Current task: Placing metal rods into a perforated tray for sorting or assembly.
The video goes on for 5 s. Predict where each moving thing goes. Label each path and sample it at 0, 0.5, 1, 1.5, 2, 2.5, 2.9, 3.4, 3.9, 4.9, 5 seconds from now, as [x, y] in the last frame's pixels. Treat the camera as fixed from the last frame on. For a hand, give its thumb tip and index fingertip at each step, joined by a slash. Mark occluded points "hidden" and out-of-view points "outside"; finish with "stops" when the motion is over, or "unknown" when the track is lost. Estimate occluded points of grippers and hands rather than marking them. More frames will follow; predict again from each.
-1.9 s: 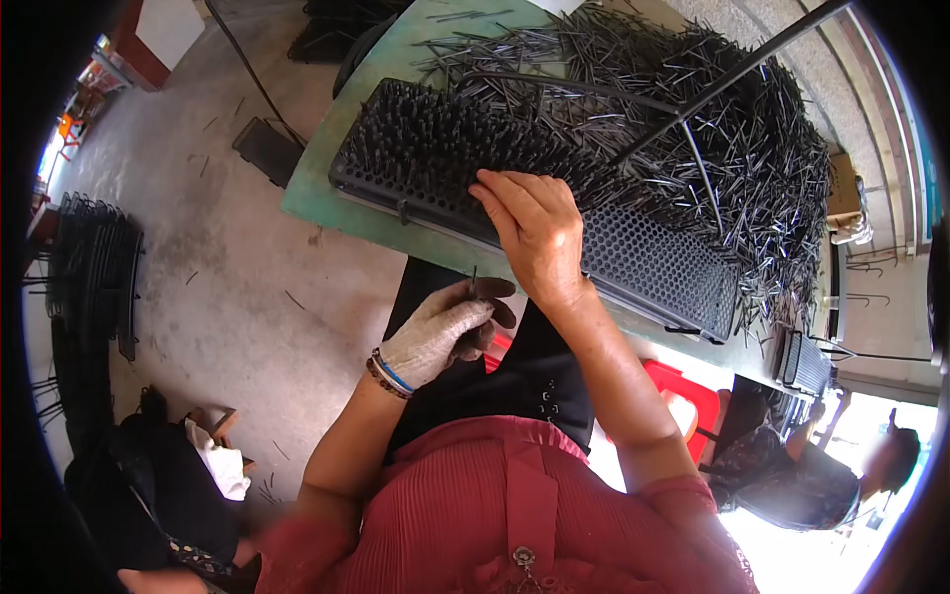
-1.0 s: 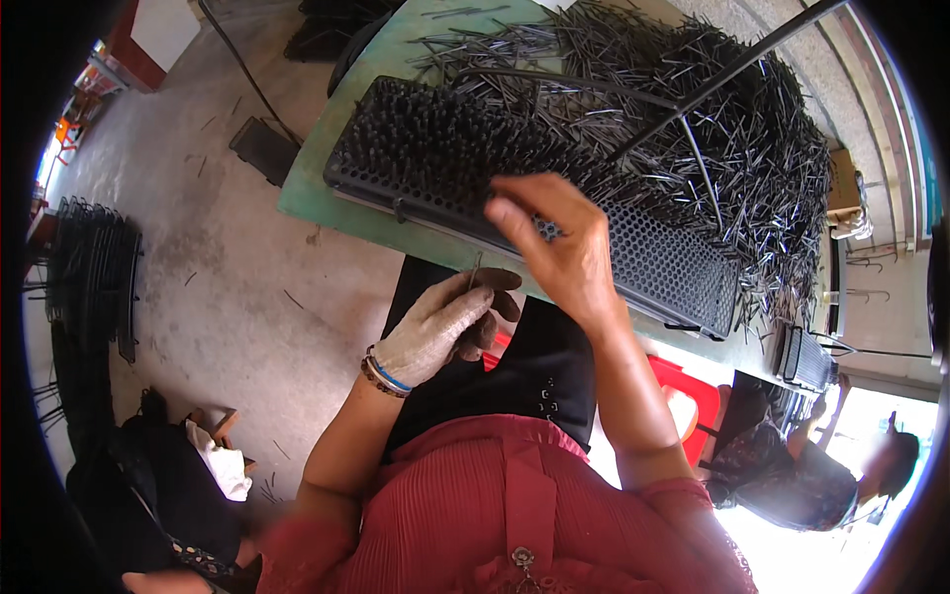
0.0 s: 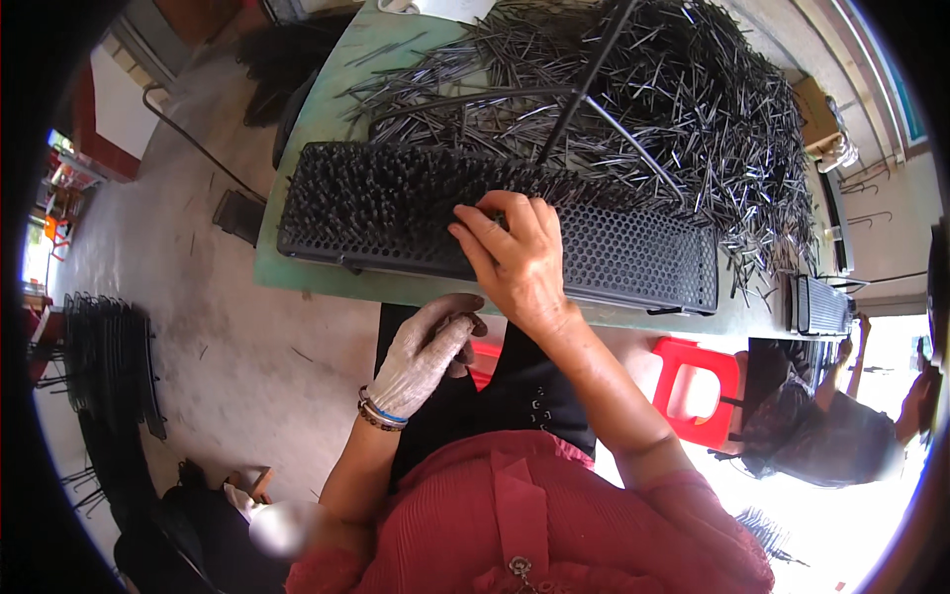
tangled clump of metal rods: hidden hidden hidden [664, 27] [643, 36] [540, 69] [550, 86] [558, 71] [539, 73] hidden hidden
left hand: [466, 319]/[478, 306] [476, 321]/[483, 310] outside [632, 10]/[588, 5] [597, 50]/[589, 44] [460, 74]/[465, 70] [532, 117]/[477, 94] [555, 109]/[536, 82] [534, 83]/[519, 72] [466, 111]/[429, 86] [463, 108]/[433, 82]
right hand: [463, 231]/[466, 211] [473, 256]/[478, 229] [647, 301]/[649, 292] [726, 37]/[724, 32] [698, 30]/[699, 34] [553, 73]/[567, 48] [734, 219]/[734, 216] [716, 266]/[718, 261] stops

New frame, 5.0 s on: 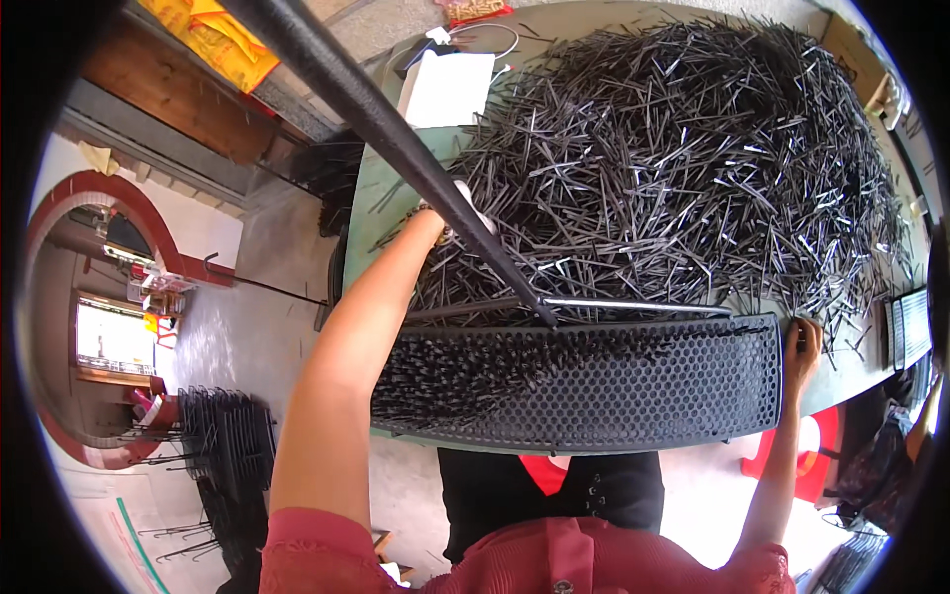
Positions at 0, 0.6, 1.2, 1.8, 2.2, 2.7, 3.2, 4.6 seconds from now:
bundle of metal rods: hidden hidden hidden [398, 200] [420, 209] [436, 215] [364, 188] [564, 524]
left hand: [487, 231]/[454, 204] [469, 225]/[427, 177] [467, 255]/[451, 227] [414, 215]/[411, 207] [439, 212]/[434, 193] [434, 233]/[438, 204] [388, 186]/[392, 174] [577, 546]/[589, 531]
right hand: [797, 325]/[799, 319] [797, 325]/[799, 319] [798, 325]/[798, 319] [798, 324]/[799, 318] [799, 326]/[800, 320] [799, 327]/[799, 321] [797, 322]/[797, 315] [583, 478]/[553, 450]

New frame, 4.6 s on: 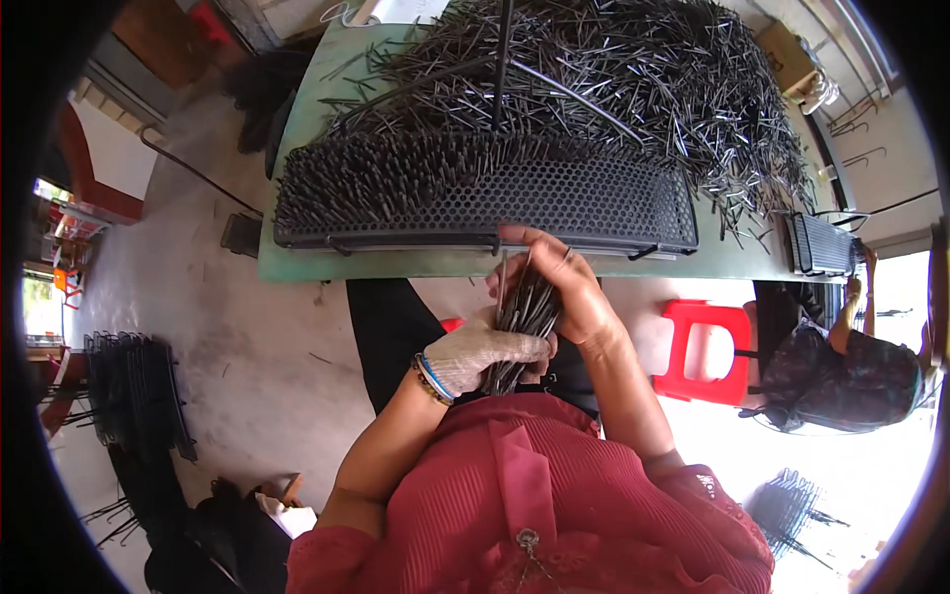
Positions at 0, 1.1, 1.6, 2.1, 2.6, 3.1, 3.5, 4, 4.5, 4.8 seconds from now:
bundle of metal rods: [522, 319] [513, 273] [516, 285] [508, 280] [509, 283] [516, 283] [513, 281] [513, 282] [504, 282] [470, 276]
small pinch of metal rods: hidden [549, 225] [564, 133] [552, 135] [540, 141] [543, 141] [539, 142] [548, 146] hidden hidden
left hand: [542, 340]/[549, 333] [534, 288]/[540, 273] [533, 281]/[544, 286] [524, 273]/[534, 275] [531, 290]/[537, 272] [534, 293]/[542, 274] [532, 289]/[537, 272] [533, 297]/[537, 273] [525, 293]/[527, 285] [499, 289]/[483, 276]
right hand: [542, 243]/[502, 243] [568, 204]/[558, 206] [579, 127]/[575, 120] [564, 132]/[562, 123] [554, 147]/[553, 132] [555, 148]/[554, 135] [555, 154]/[552, 140] [558, 155]/[558, 144] [561, 163]/[556, 141] [707, 211]/[716, 205]

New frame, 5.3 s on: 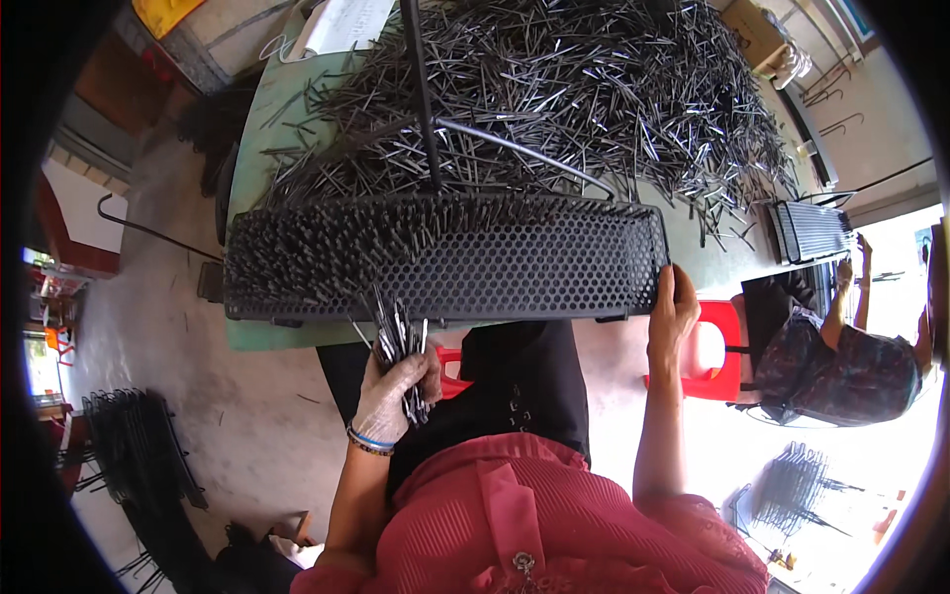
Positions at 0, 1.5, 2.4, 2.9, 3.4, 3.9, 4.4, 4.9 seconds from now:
black perforated tray with hanger: [445, 258] [438, 269] [420, 256] [420, 256] [420, 256] [412, 250] stops
bundle of metal rods: [401, 349] [382, 366] [384, 364] [378, 343] [379, 337] [413, 364] [480, 369] [479, 342]
small pinch of metal rods: hidden hidden hidden hidden hidden hidden [460, 324] [443, 178]
left hand: [419, 357]/[427, 350] [402, 359]/[411, 367] [410, 364]/[413, 366] [402, 342]/[405, 345] [399, 332]/[406, 334] [436, 362]/[438, 352] [507, 391]/[510, 360] [499, 349]/[507, 333]
right hand: [670, 266]/[669, 264] [654, 254]/[648, 258] [482, 213]/[431, 203] [465, 149]/[428, 129] [666, 249]/[666, 230] [648, 218]/[653, 196] [473, 310]/[474, 313] [455, 178]/[456, 167]

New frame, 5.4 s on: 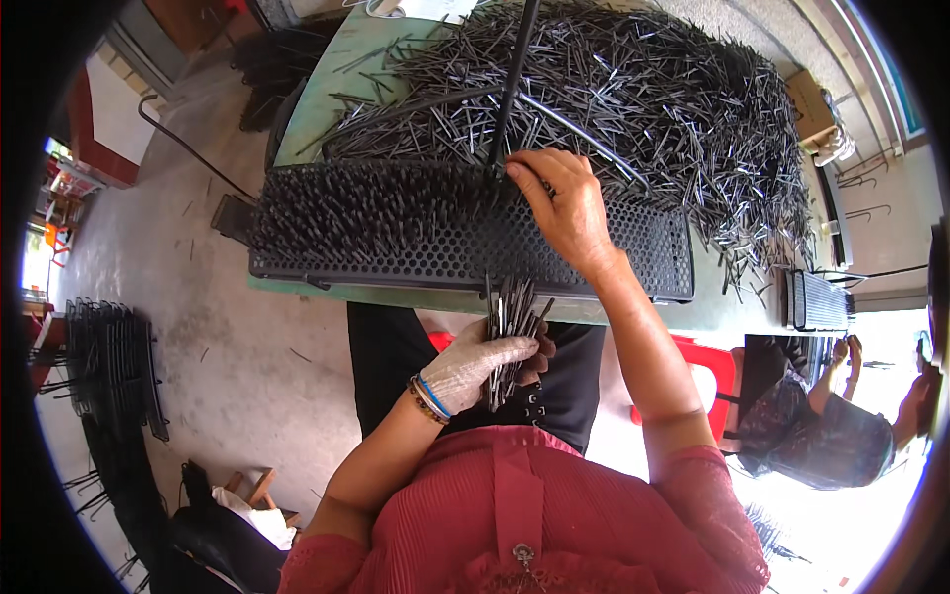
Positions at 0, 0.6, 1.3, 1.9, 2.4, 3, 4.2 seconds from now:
bundle of metal rods: [509, 331] [511, 324] [514, 322] [512, 314] [511, 320] [526, 312] [525, 314]
small pinch of metal rods: [503, 168] [486, 180] hidden hidden hidden hidden hidden
small pinch of metal rods: hidden hidden [561, 192] [529, 179] [526, 183] hidden hidden
small pinch of metal rods: hidden hidden hidden hidden hidden [532, 268] [569, 180]
right hand: [511, 176]/[513, 165] [499, 190]/[500, 169] [573, 180]/[573, 166] [541, 178]/[547, 160] [540, 182]/[545, 165] [533, 237]/[529, 235] [584, 174]/[582, 157]

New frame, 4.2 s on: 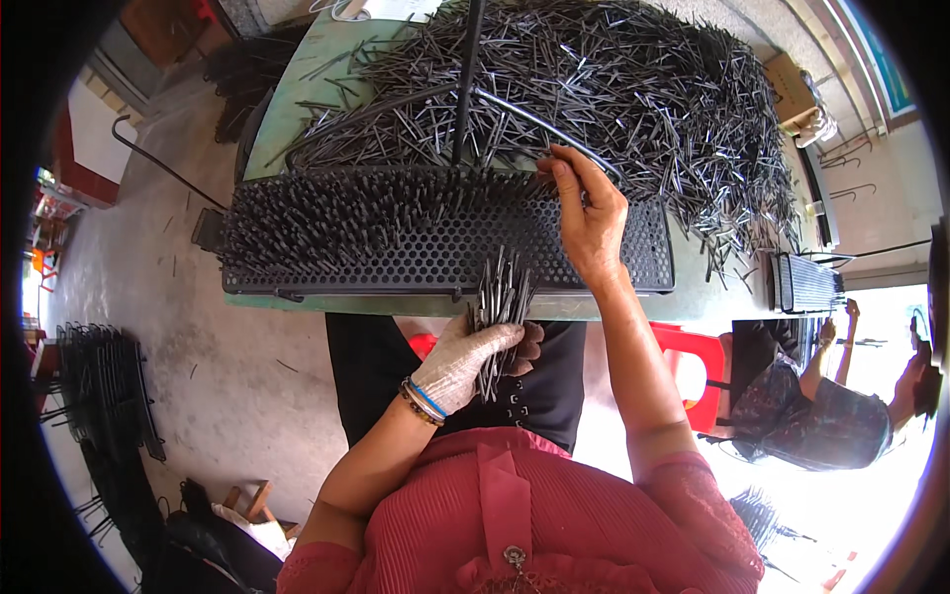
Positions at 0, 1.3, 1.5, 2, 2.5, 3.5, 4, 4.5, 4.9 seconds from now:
bundle of metal rods: [500, 315] [483, 312] stops
small pinch of metal rods: hidden [530, 276] [570, 195] [547, 169] [539, 174] hidden hidden hidden hidden
small pinch of metal rods: hidden hidden hidden hidden hidden [497, 282] [512, 176] [493, 183] [488, 186]
left hand: [516, 327]/[526, 320] [508, 311]/[514, 302] [509, 316]/[512, 306] [510, 319]/[513, 308] [511, 323]/[514, 307] [509, 320]/[514, 306] [499, 324]/[507, 312] stops
right hand: [555, 168]/[551, 150] [540, 266]/[534, 254] [584, 191]/[578, 170] [558, 173]/[558, 156] [548, 186]/[555, 162] [511, 271]/[515, 263] [526, 176]/[528, 163] [507, 191]/[512, 172] [501, 197]/[504, 177]

